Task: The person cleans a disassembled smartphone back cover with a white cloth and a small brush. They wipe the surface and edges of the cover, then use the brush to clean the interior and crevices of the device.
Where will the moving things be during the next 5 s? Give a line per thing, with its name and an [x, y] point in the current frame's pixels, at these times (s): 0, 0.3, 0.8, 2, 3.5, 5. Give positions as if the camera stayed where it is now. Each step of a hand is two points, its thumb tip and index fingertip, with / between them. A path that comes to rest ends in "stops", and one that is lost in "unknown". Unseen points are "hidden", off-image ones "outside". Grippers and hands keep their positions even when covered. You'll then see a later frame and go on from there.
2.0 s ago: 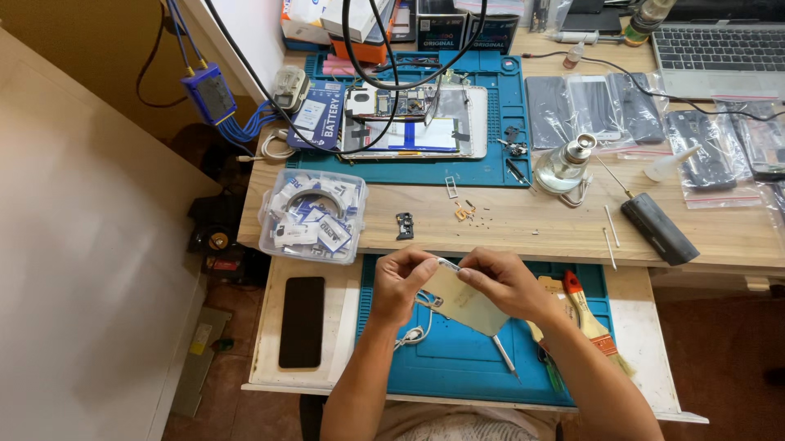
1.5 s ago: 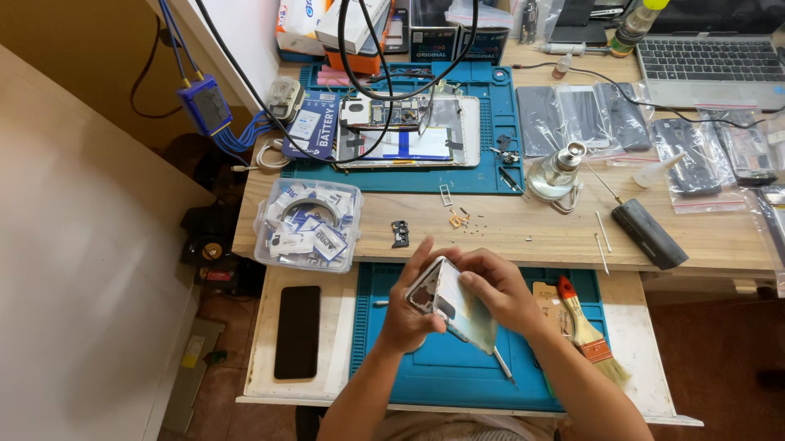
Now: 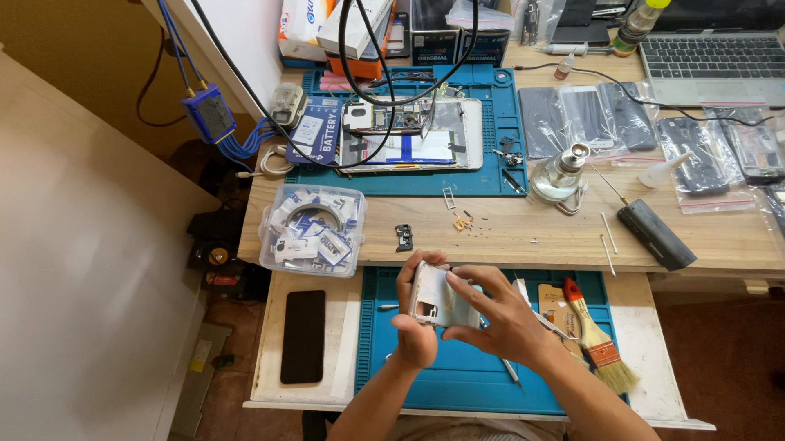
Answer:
phone back cover: [460, 305] [461, 303] [464, 274] [482, 164] stops
silver phone midframe: [433, 300] [431, 298] [443, 302] [448, 306] [456, 311] [461, 318]
left hand: [395, 323]/[422, 256] [391, 322]/[418, 257] [376, 306]/[416, 252] [384, 284]/[429, 259] [387, 283]/[438, 259] [396, 280]/[449, 265]
right hand: [445, 338]/[449, 278] [449, 335]/[452, 277] [494, 290]/[481, 293] [440, 289]/[438, 260] [460, 301]/[455, 257] [473, 270]/[457, 267]

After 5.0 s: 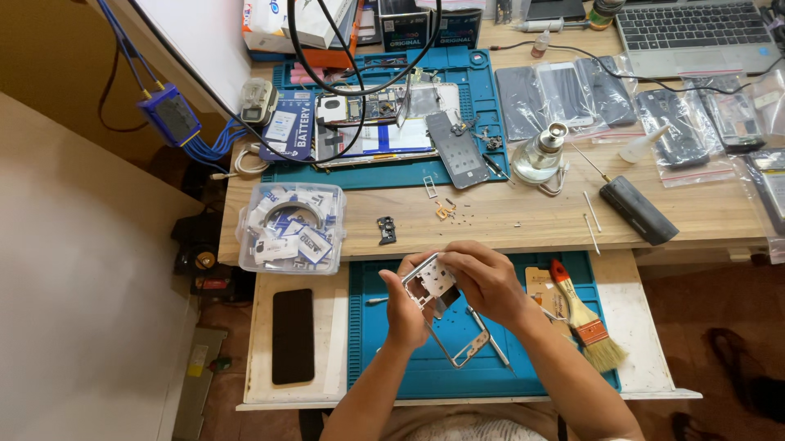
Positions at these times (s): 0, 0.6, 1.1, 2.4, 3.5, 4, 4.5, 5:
silver phone midframe: [445, 309] [444, 311] [444, 313] [437, 317] [438, 315] [441, 311] [426, 276] [466, 287]
left hand: [379, 274]/[432, 256] [381, 275]/[434, 258] [379, 271]/[436, 258] [369, 268]/[442, 257] [368, 258]/[440, 253] [373, 255]/[443, 249] [363, 257]/[383, 229] [419, 262]/[420, 259]
right hand: [453, 260]/[436, 258] [447, 265]/[433, 266] [450, 266]/[437, 269] [455, 266]/[442, 266] [441, 279]/[438, 257] [458, 260]/[470, 244] [460, 274]/[447, 260] [490, 264]/[474, 258]

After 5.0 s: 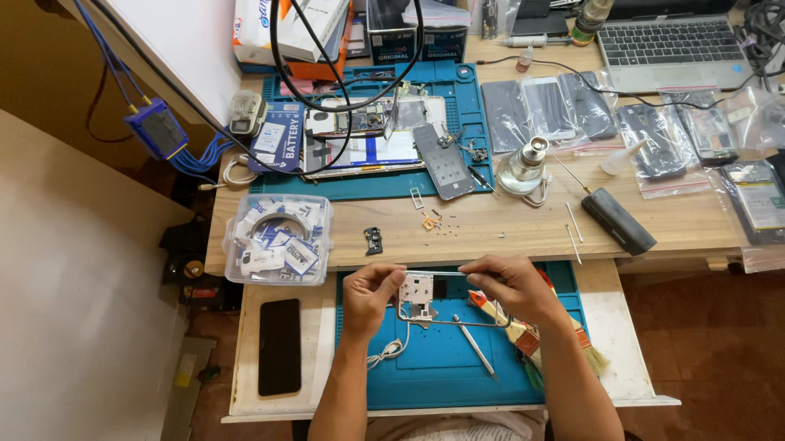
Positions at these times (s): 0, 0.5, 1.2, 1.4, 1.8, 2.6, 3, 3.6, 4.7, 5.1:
silver phone midframe: [451, 298] [454, 140] [446, 147] stops
small black camera bracket: [373, 241] [373, 241] [373, 241] [372, 246] [402, 248] [451, 254] [436, 268] [434, 272] [383, 238] [383, 238]
left hand: [405, 274]/[406, 271] [347, 258]/[363, 271] [345, 260]/[321, 251] [338, 264]/[340, 255] [376, 264]/[377, 262] [418, 272]/[419, 279] [411, 272]/[415, 259] [408, 267]/[417, 278] [358, 270]/[386, 271] [365, 270]/[390, 274]
right hand: [474, 275]/[459, 270] [484, 147]/[475, 134] [378, 267]/[359, 221] [377, 263]/[364, 226] [405, 263]/[403, 210] [450, 272]/[470, 220] [439, 286]/[460, 231] [437, 289]/[455, 236] [437, 200]/[446, 195] [447, 190]/[452, 191]

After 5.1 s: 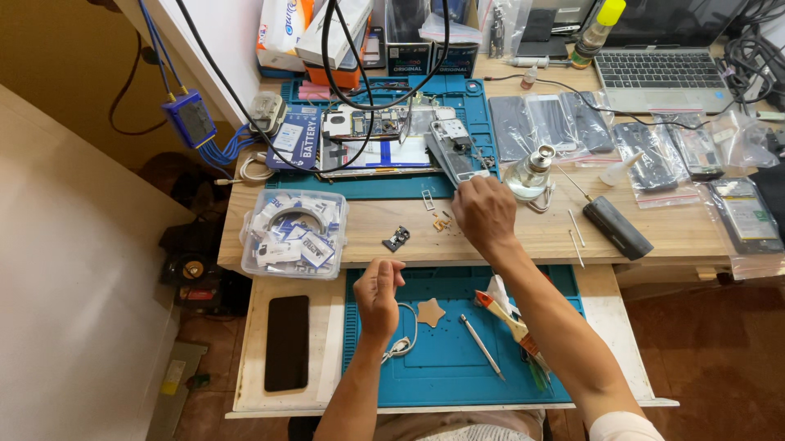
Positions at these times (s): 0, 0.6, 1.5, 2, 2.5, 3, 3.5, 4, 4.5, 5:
phone back cover: [446, 160] [447, 189] [422, 279] [416, 279] [426, 287] [434, 296] [430, 300] [422, 287] [430, 289] [438, 286]
white cleaning cloth: [498, 293] [498, 293] [498, 293] [505, 290] [489, 272] [473, 271] [462, 285] [457, 283] [463, 284] [559, 219]
left hand: [384, 264]/[407, 269] [394, 262]/[404, 264] [414, 265]/[421, 251] [401, 259]/[415, 243] [429, 277]/[433, 262] [437, 274]/[437, 278] [428, 287]/[433, 284] [419, 275]/[421, 272] [432, 275]/[432, 272] [433, 269]/[442, 253]
right hand: [460, 194]/[465, 195] [497, 207]/[494, 210] [531, 265]/[528, 271] [515, 297]/[510, 284] [520, 269]/[511, 261] [484, 281]/[495, 279] [461, 282]/[457, 268] [467, 274]/[461, 259] [471, 279]/[469, 272] [553, 211]/[560, 202]

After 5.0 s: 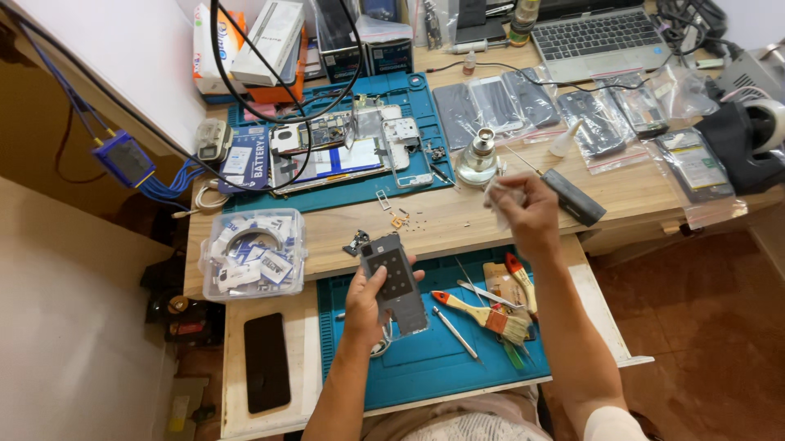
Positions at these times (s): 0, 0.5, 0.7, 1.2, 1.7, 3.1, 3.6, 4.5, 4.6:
phone back cover: [394, 284] [384, 285] [382, 286] [384, 289] [379, 287] [320, 283] [323, 257] [329, 261] [326, 264]
white cleaning cloth: [500, 200] [487, 134] [485, 135] [483, 133] [441, 252] [372, 288] [409, 252] [386, 268] [380, 279]
left hand: [385, 268]/[392, 251] [346, 263]/[388, 250] [344, 265]/[390, 253] [345, 263]/[377, 240] [342, 266]/[357, 238] [281, 296]/[308, 256] [272, 273]/[308, 223] [285, 278]/[323, 225] [283, 278]/[321, 225]
right hand: [490, 193]/[496, 184] [491, 134]/[485, 131] [491, 134]/[486, 134] [488, 132]/[483, 131] [425, 261]/[427, 241] [375, 288]/[368, 289] [418, 250]/[403, 248] [395, 265]/[387, 266] [392, 272]/[381, 275]

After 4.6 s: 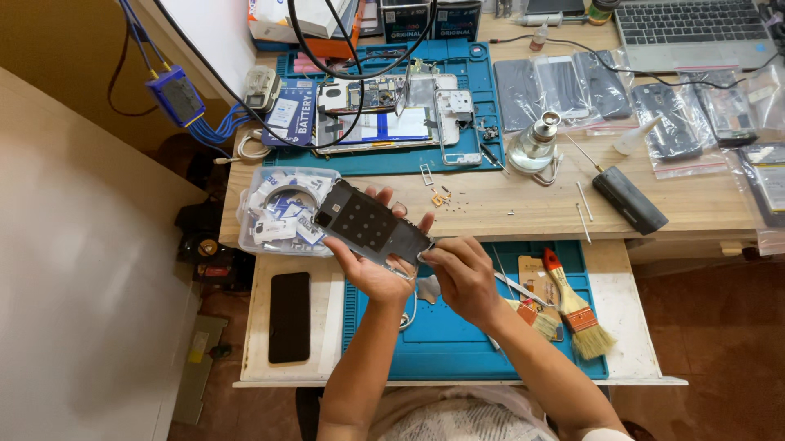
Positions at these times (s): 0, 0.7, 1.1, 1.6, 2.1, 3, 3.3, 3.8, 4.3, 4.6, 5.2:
phone back cover: [372, 229] [376, 227] [375, 225] [379, 226] [379, 224] [380, 228] [385, 230] [398, 214] [442, 219] [425, 218] [447, 259]
white cleaning cloth: [424, 254] [419, 267] [415, 271] [424, 261] [424, 259] [417, 273] [460, 246] [453, 242] [506, 233] [553, 205] hidden
left hand: [327, 237]/[371, 189] [328, 235]/[370, 188] [330, 234]/[368, 186] [332, 232]/[371, 187] [334, 228]/[374, 186] [331, 230]/[372, 187] [343, 222]/[383, 199] [400, 212]/[386, 208] [393, 216]/[393, 188] [393, 233]/[362, 198] [424, 269]/[403, 240]
right hand: [437, 248]/[426, 249] [429, 266]/[417, 268] [423, 274]/[411, 276] [432, 261]/[423, 266] [434, 259]/[423, 262] [427, 273]/[416, 276] [461, 245]/[456, 242] [455, 246]/[450, 241] [499, 233]/[498, 228] [555, 202]/[553, 196] [526, 229]/[524, 227]

